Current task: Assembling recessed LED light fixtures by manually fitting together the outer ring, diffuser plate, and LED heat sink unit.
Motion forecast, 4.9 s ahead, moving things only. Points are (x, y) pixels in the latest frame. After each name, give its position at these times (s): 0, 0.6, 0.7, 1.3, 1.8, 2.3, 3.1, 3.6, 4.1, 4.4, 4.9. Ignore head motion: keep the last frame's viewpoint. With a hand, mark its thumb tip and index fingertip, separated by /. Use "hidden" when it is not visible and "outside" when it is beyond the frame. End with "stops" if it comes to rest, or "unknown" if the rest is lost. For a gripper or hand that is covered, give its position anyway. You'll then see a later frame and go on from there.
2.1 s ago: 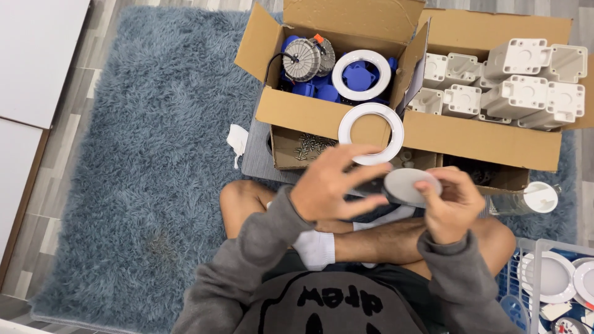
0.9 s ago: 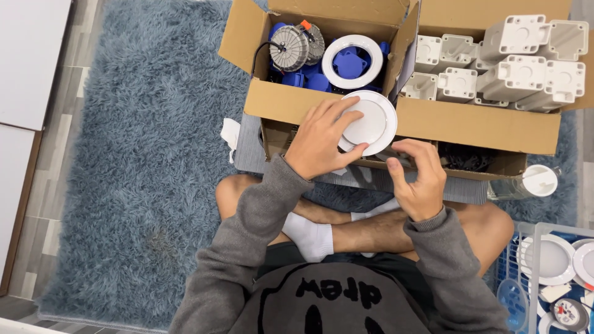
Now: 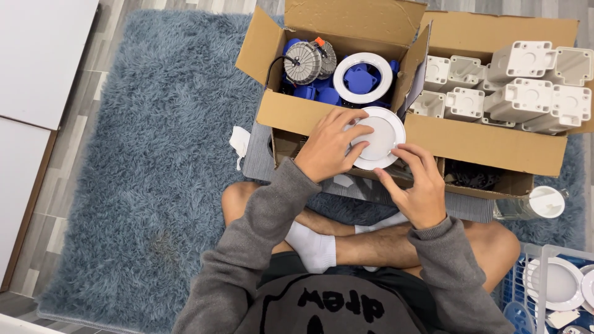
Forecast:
white outer ring: (374, 137) (374, 140) (378, 145) (390, 154) (377, 145) (380, 147) (377, 148) (376, 155) stops
frosted diffuser plate: (373, 138) (371, 141) (374, 145) (387, 154) (376, 145) (379, 147) (377, 147) hidden hidden hidden hidden
finned LED heat sink unit: (302, 62) (302, 62) (302, 62) (302, 62) (302, 62) (302, 62) (306, 60) (390, 150) (399, 145) (394, 145) (382, 146)
left hand: (364, 142)/(372, 132) (372, 162)/(369, 132) (377, 168)/(372, 136) (385, 177)/(386, 147) (375, 167)/(378, 137) (375, 155)/(379, 125) (313, 79)/(306, 36) (386, 166)/(408, 126) (387, 170)/(394, 105) (385, 160)/(383, 101) (380, 152)/(382, 119)
right hand: (377, 168)/(395, 150) (392, 165)/(401, 146) (399, 163)/(416, 138) (396, 154)/(413, 130) (394, 159)/(412, 140) (387, 167)/(396, 148) (392, 170)/(401, 149) (426, 159)/(443, 134) (422, 150)/(430, 137) (420, 146)/(422, 136) (399, 144)/(400, 127)

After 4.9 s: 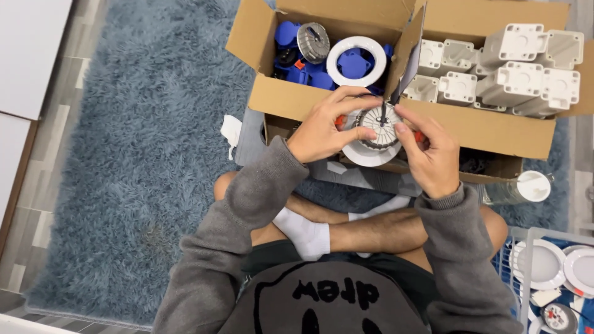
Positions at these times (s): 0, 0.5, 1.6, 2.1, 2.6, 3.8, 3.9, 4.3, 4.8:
white outer ring: (370, 136) (371, 132) (372, 131) (376, 138) (394, 208) (372, 240) (372, 241) (369, 263) (372, 263)
finned LED heat sink unit: (380, 127) (375, 130) (374, 130) (375, 136) (375, 199) (358, 232) (358, 234) (357, 253) (360, 253)
left hand: (377, 135)/(379, 100) (372, 140)/(377, 109) (371, 142)/(377, 115) (366, 154)/(394, 110) (379, 231)/(388, 164) (371, 260)/(374, 207) (368, 263)/(371, 209) (357, 262)/(370, 222) (370, 260)/(372, 227)
right hand: (397, 126)/(397, 109) (392, 132)/(391, 116) (389, 133)/(391, 116) (389, 135)/(396, 120) (383, 258)/(418, 158) (366, 272)/(380, 183) (365, 273)/(380, 184) (367, 276)/(377, 207) (378, 282)/(379, 208)

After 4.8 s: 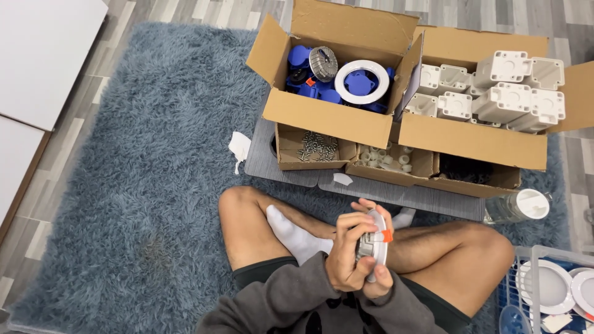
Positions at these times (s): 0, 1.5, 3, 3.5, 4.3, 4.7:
white outer ring: (380, 243) outside (542, 295) stops
frosted diffuser plate: hidden outside (542, 296) stops
white outer ring: (361, 82) (361, 82) (361, 82) (351, 79) (361, 62) (365, 80)
left hand: (374, 256)/(375, 227) (319, 229)/(323, 215) (347, 242)/(353, 223) (360, 98)/(349, 64) (362, 84)/(363, 58) (345, 71)/(355, 53)
right hand: (382, 282)/(380, 214) outside (569, 273)/(576, 277) (460, 230)/(468, 224) (351, 160)/(365, 154) (353, 165)/(368, 171)

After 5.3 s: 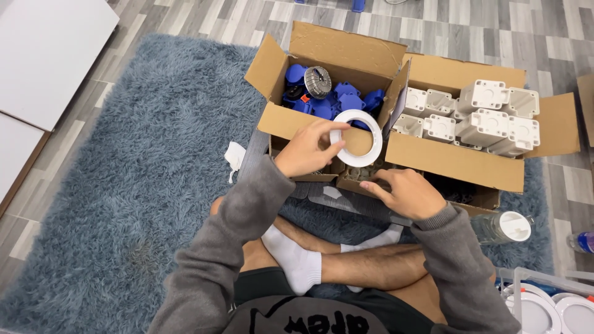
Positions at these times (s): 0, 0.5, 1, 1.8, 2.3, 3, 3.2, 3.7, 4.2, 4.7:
white outer ring: (355, 138) (361, 147) (365, 155) (370, 157) (372, 158) stops
frosted diffuser plate: hidden (392, 176) (428, 170) (435, 169) (386, 175) (373, 165) stops
left hand: (338, 143)/(349, 126) (342, 167)/(349, 148) (355, 178)/(354, 163) (359, 185)/(356, 166) (387, 197)/(397, 164) (373, 183)/(383, 155) (371, 183)/(381, 157) (366, 172)/(375, 159) (358, 126)/(365, 112) (322, 95)/(322, 68)
right hand: (368, 182)/(374, 182) (409, 174)/(399, 171) (445, 175)/(457, 161) (453, 173)/(465, 161) (402, 177)/(413, 162) (384, 174)/(395, 161) (387, 174)/(393, 162) (385, 176)/(392, 163) (382, 180)/(390, 167) (377, 192)/(385, 173)

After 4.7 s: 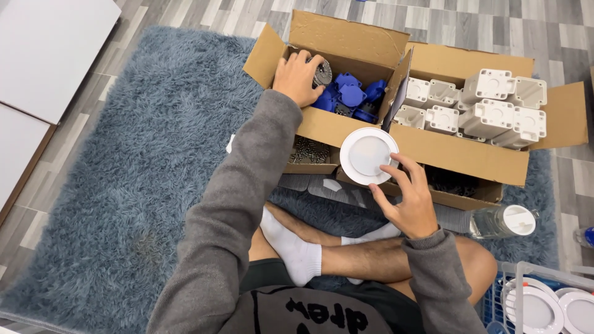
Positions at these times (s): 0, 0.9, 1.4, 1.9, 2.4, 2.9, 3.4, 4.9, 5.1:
white outer ring: (369, 156) (368, 156) (368, 156) (369, 155) (369, 154) (368, 153) (371, 153) (389, 170) (393, 216)
finned LED heat sink unit: (318, 72) (388, 175) (379, 156) (372, 156) (371, 157) (370, 156) (371, 156) (379, 165) (375, 203)
left hand: (320, 88)/(320, 59) (369, 183)/(398, 143) (377, 172)/(381, 131) (367, 171)/(371, 148) (366, 172)/(371, 149) (365, 170)/(371, 147) (365, 167)/(371, 146) (376, 189)/(394, 145) (375, 231)/(388, 175)
right hand: (375, 187)/(382, 167) (406, 178)/(411, 156) (393, 163)/(400, 145) (382, 165)/(389, 149) (382, 166)/(388, 151) (382, 166)/(387, 151) (379, 167)/(387, 150) (393, 174)/(412, 145) (382, 247)/(421, 170)

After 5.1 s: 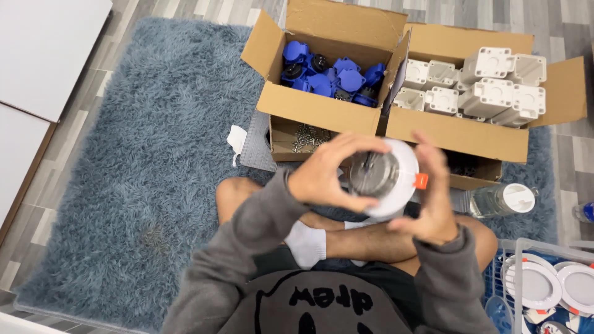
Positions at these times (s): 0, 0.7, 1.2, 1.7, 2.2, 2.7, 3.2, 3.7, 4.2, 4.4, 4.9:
white outer ring: (390, 179) (354, 224) (355, 227) (356, 222) (359, 234) (364, 224) (360, 226) (364, 228) (357, 229) (358, 228) (355, 220)
finned LED heat sink unit: (373, 173) (341, 223) (343, 223) (344, 220) (347, 228) (350, 224) (348, 221) (351, 225) (344, 225) (346, 227) (354, 204)
left hand: (375, 204)/(386, 148) (345, 253)/(351, 202) (344, 249)/(350, 203) (348, 248)/(351, 202) (350, 243)/(355, 203) (352, 239)/(358, 203) (349, 228)/(358, 201) (360, 238)/(360, 200) (349, 241)/(354, 204) (353, 250)/(351, 211) (328, 231)/(338, 206)
right hand: (382, 219)/(419, 140) (343, 260)/(370, 185) (337, 259)/(358, 190) (339, 261)/(359, 186) (348, 264)/(365, 195) (351, 246)/(370, 190) (351, 238)/(367, 184) (361, 233)/(369, 183) (385, 222)/(370, 186) (372, 217)/(357, 198) (372, 223)/(373, 203)

